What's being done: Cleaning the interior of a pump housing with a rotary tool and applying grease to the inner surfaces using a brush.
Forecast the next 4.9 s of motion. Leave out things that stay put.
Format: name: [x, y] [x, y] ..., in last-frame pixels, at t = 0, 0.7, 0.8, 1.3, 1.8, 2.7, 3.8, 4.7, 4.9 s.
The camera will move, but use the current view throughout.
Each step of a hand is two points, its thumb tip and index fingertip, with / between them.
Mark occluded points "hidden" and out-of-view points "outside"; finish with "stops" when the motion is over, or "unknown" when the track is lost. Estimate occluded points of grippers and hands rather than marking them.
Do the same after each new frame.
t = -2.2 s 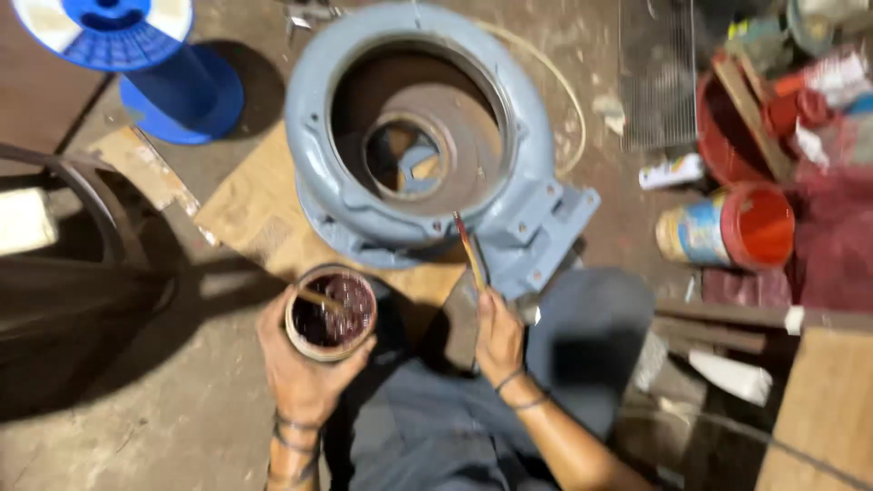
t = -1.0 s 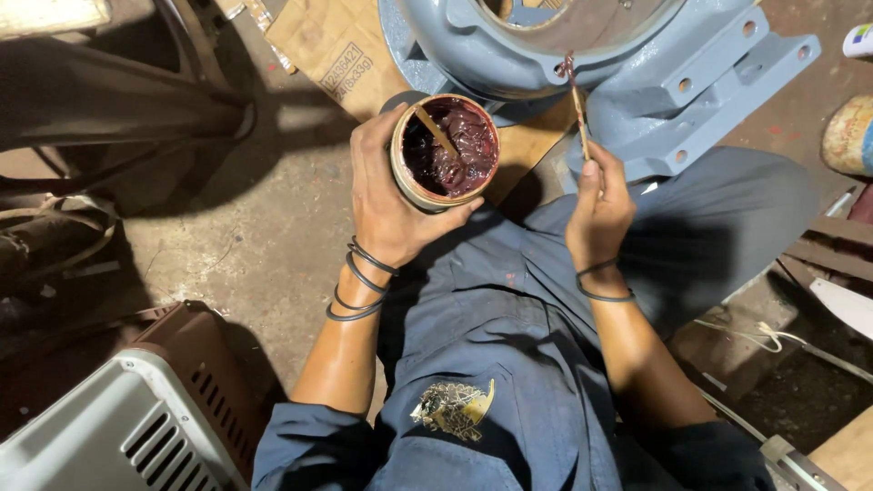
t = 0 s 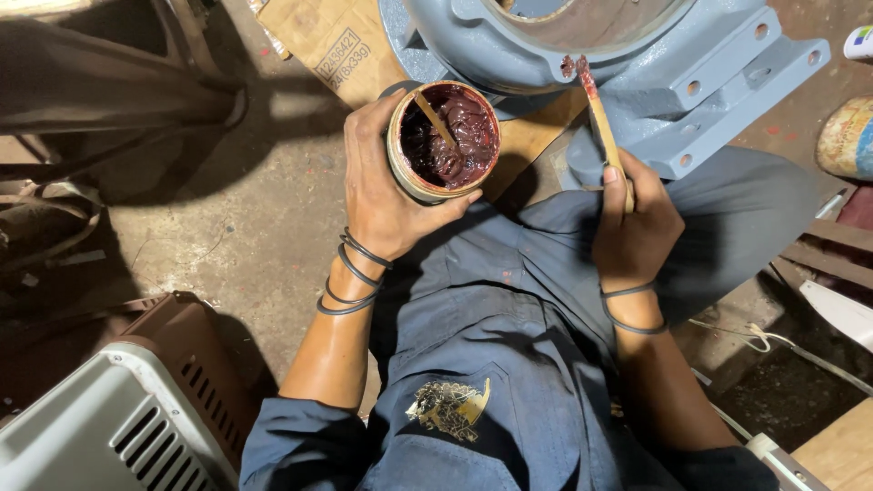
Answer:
open jar of dark red grease: [443, 140] [457, 122] [465, 126] [474, 115] [479, 106] [345, 182] [354, 185] [353, 180] [356, 178]
flat wooden applicator stick: [603, 128] [608, 175] [582, 175] [549, 142] [611, 157] [724, 51] [712, 62] stops
left hand: [479, 187]/[405, 95] [478, 179]/[420, 69] [488, 177]/[435, 68] [496, 164]/[475, 61] [507, 163]/[450, 41] [394, 221]/[297, 143] [399, 224]/[318, 145] [398, 218]/[315, 138] [401, 216]/[317, 138]
right hand: [612, 172]/[618, 153] [665, 225]/[676, 199] [643, 217]/[663, 197] [594, 151]/[608, 161] [675, 195]/[670, 172] [763, 86]/[757, 80] [737, 97]/[747, 76] [729, 100]/[743, 80] [738, 99]/[753, 79]

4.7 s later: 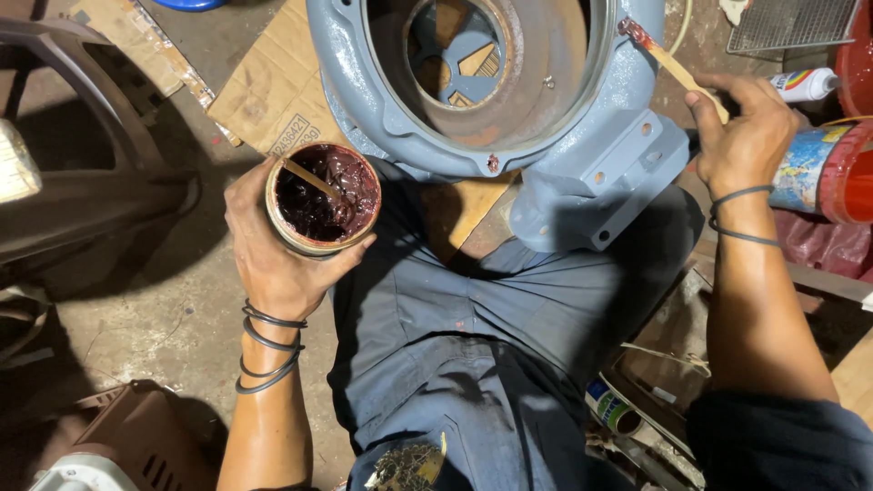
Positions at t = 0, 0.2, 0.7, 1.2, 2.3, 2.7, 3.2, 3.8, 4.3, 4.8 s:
open jar of dark red grease: [322, 199] [325, 196] [433, 134] [471, 145] [488, 127] [491, 127] [491, 131] [447, 129] [315, 246] [302, 258]
flat wooden applicator stick: [671, 65] [675, 64] [667, 153] [568, 150] [610, 176] [616, 175] [613, 186] [839, 60] outside outside
left hand: [371, 233]/[281, 161] [374, 230]/[283, 161] [469, 182]/[388, 81] [501, 196]/[468, 91] [520, 188]/[462, 68] [520, 186]/[464, 69] [525, 192]/[470, 71] [490, 185]/[391, 89] [372, 280]/[268, 215] [358, 288]/[256, 232]
right hand: [694, 97]/[705, 77] [701, 96]/[713, 75] [736, 184]/[726, 169] [614, 156]/[624, 159] [650, 210]/[658, 194] [649, 210]/[658, 189] [653, 221]/[662, 201] [835, 138]/[834, 120] [642, 10]/outside [608, 15]/[605, 10]

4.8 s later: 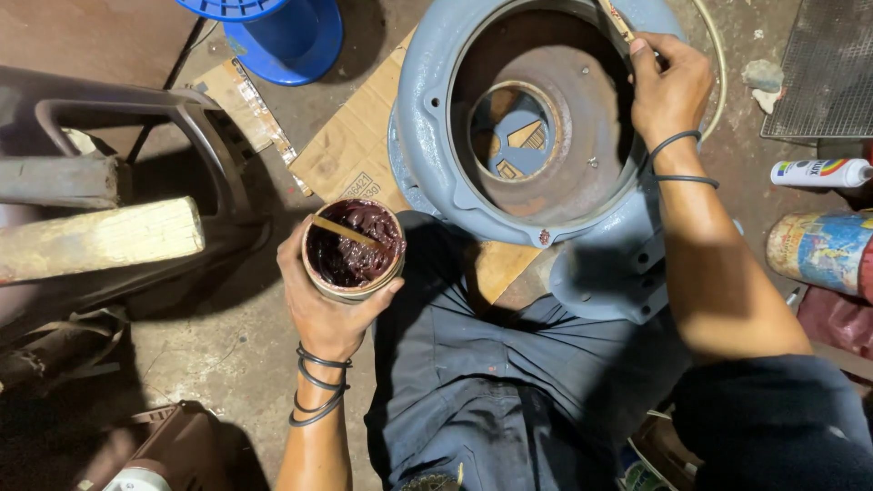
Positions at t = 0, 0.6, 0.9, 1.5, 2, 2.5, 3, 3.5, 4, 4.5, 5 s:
open jar of dark red grease: [353, 250] [358, 248] [360, 247] [361, 243] [359, 243] [360, 242] [357, 250] [357, 254] [358, 254] [356, 229] [362, 219]
flat wooden applicator stick: [618, 20] [632, 30] [632, 33] [634, 30] [614, 38] [623, 39] [639, 42] [626, 34] [615, 41] [624, 70] [488, 213]
left hand: [400, 282]/[315, 223] [402, 281]/[318, 218] [404, 280]/[320, 217] [405, 277]/[321, 214] [405, 276]/[320, 213] [406, 276]/[322, 214] [403, 281]/[319, 221] [403, 285]/[319, 226] [403, 284]/[320, 227] [398, 261]/[310, 205] [404, 260]/[317, 180]
right hand: [642, 47]/[640, 43] [646, 47]/[653, 33] [642, 51]/[649, 35] [655, 47]/[652, 45] [641, 60]/[628, 64] [642, 57]/[641, 59] [651, 62]/[660, 49] [652, 61]/[643, 62] [642, 61]/[644, 57] [655, 115]/[647, 114] [541, 223]/[534, 206]

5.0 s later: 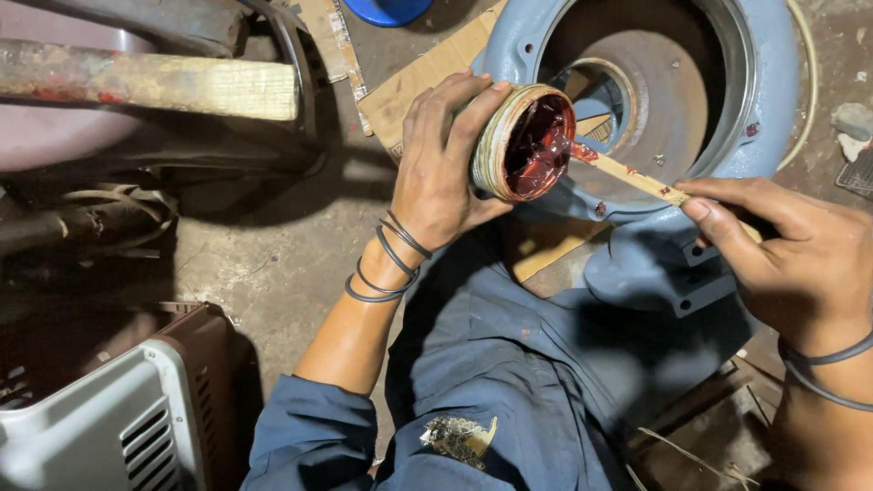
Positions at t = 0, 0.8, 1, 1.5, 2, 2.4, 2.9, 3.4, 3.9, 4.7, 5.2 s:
open jar of dark red grease: [522, 142] [518, 137] [521, 133] [514, 135] [503, 132] [483, 130] [438, 143] [434, 157] stops
flat wooden applicator stick: [638, 179] [626, 175] [614, 174] [640, 171] [578, 172] [618, 159] [594, 68] [590, 64] [585, 62] [589, 63] [590, 67]
left hand: [541, 197]/[501, 88] [529, 185]/[523, 93] [523, 171]/[538, 96] [529, 182]/[510, 88] [507, 161]/[516, 94] [507, 167]/[461, 83] [466, 181]/[397, 111] [464, 193]/[396, 125] stops
right hand: [696, 202]/[695, 183] [693, 188]/[689, 173] [677, 189]/[675, 175] [709, 189]/[695, 174] [633, 184]/[638, 170] [692, 176]/[683, 158] [639, 102]/[636, 88] [628, 92]/[627, 76] [620, 98]/[622, 78] [624, 104]/[622, 85] [620, 109]/[622, 90]

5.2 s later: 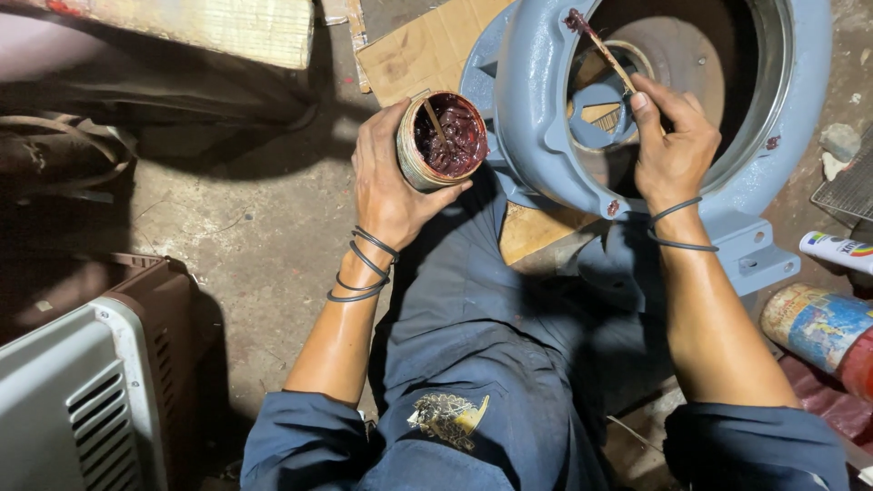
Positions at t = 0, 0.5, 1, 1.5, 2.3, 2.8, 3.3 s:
open jar of dark red grease: [441, 140] [439, 140] [443, 138] [443, 139] [444, 133] [448, 129] [451, 126]
flat wooden applicator stick: [607, 55] [614, 61] [627, 59] [626, 62] [633, 59] [633, 48] [775, 91]
left hand: [468, 182]/[405, 103] [465, 182]/[403, 101] [468, 181]/[407, 99] [468, 181]/[407, 98] [469, 177]/[405, 92] [472, 173]/[411, 86] [471, 164]/[411, 83]
right hand: [636, 99]/[640, 80] [640, 105]/[648, 83] [661, 109]/[667, 88] [659, 104]/[667, 82] [662, 104]/[669, 82] [658, 98]/[668, 77] [786, 167]/[801, 152]

